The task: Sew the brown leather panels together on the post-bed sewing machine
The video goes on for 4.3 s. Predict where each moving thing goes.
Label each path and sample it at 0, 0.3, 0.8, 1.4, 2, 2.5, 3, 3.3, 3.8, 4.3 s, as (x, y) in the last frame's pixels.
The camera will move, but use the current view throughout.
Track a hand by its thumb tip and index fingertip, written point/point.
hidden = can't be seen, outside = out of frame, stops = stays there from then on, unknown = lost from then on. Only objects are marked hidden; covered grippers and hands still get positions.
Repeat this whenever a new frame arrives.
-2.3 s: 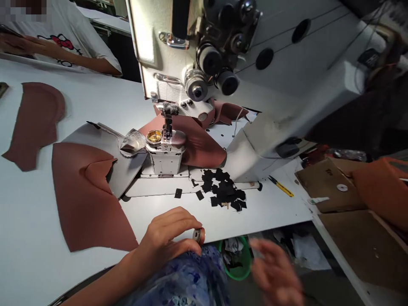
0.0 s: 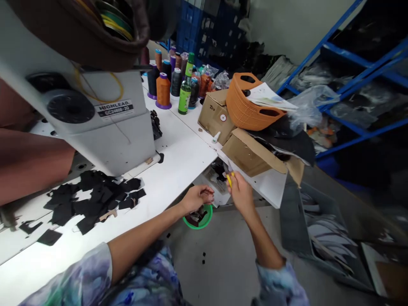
small metal bobbin with brown thread: (205, 193) (224, 191) (238, 197) (254, 206) hidden hidden hidden hidden hidden hidden
yellow-handled thread snips: (228, 177) (235, 216) (234, 215) (228, 216) (172, 176) hidden hidden hidden hidden hidden
left hand: (217, 193)/(217, 192) (233, 192)/(234, 192) (248, 199)/(247, 198) (266, 210)/(262, 207) unknown
right hand: (225, 175)/(223, 178) (232, 216)/(235, 225) (232, 217)/(233, 223) (227, 216)/(229, 221) (168, 178)/(171, 171) unknown

